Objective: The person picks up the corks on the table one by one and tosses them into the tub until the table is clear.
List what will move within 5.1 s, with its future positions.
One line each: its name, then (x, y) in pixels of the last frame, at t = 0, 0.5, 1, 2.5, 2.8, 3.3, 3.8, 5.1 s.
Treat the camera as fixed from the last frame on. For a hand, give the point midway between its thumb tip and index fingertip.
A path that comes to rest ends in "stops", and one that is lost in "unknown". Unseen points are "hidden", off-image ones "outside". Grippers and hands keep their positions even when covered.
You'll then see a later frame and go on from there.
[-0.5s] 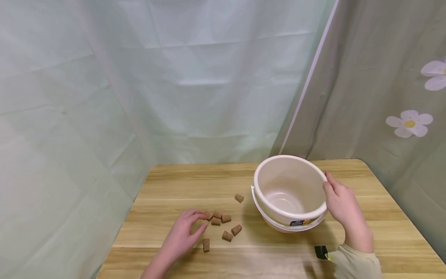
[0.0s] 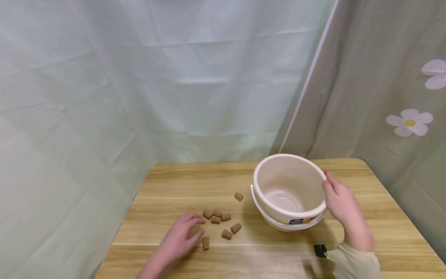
small brown cork: (206, 243) (206, 243) (206, 243) (207, 248) (207, 248) (206, 247) (205, 246) (208, 232)
left hand: (196, 228) (194, 231) (197, 235) (197, 249) (197, 249) (196, 249) (195, 249) (197, 235)

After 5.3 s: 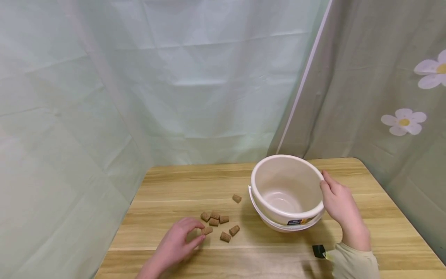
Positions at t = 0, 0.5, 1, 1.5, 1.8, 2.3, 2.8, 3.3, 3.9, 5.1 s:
small brown cork: (207, 230) (211, 224) (217, 219) (229, 214) (236, 210) (245, 205) (256, 202) (263, 199) (269, 195) (280, 189)
left hand: (197, 235) (202, 228) (209, 223) (221, 217) (227, 213) (237, 210) (247, 205) (253, 202) (260, 198) (272, 193)

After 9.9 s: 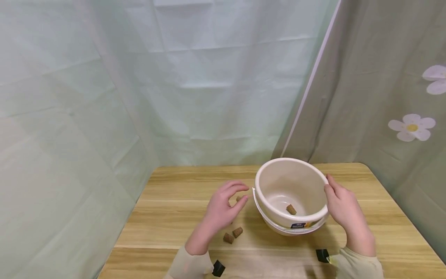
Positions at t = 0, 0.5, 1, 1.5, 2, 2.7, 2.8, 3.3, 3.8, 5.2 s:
left hand: (241, 194) (218, 207) (201, 215) (194, 219) (196, 215) (199, 215) (200, 215) (200, 217) (198, 219) (193, 221)

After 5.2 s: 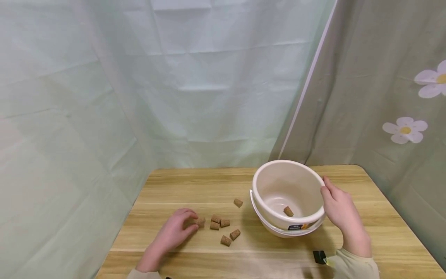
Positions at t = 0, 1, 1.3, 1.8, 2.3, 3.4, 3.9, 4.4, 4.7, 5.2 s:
small brown cork: (200, 222) (201, 217) (202, 215) (207, 213) (216, 207) (235, 199) (243, 194) (256, 191) (262, 190) (267, 187)
left hand: (190, 224) (192, 220) (193, 219) (198, 216) (207, 211) (226, 203) (234, 198) (247, 195) (252, 195) (257, 191)

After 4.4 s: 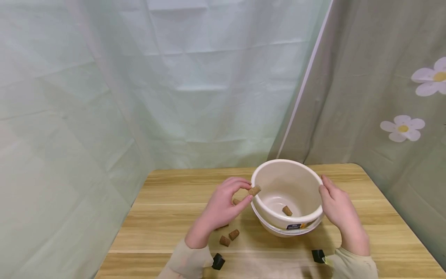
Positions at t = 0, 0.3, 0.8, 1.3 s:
small brown cork: (254, 191) (260, 190) (265, 187) hidden
left hand: (245, 195) (250, 194) (255, 190) unknown

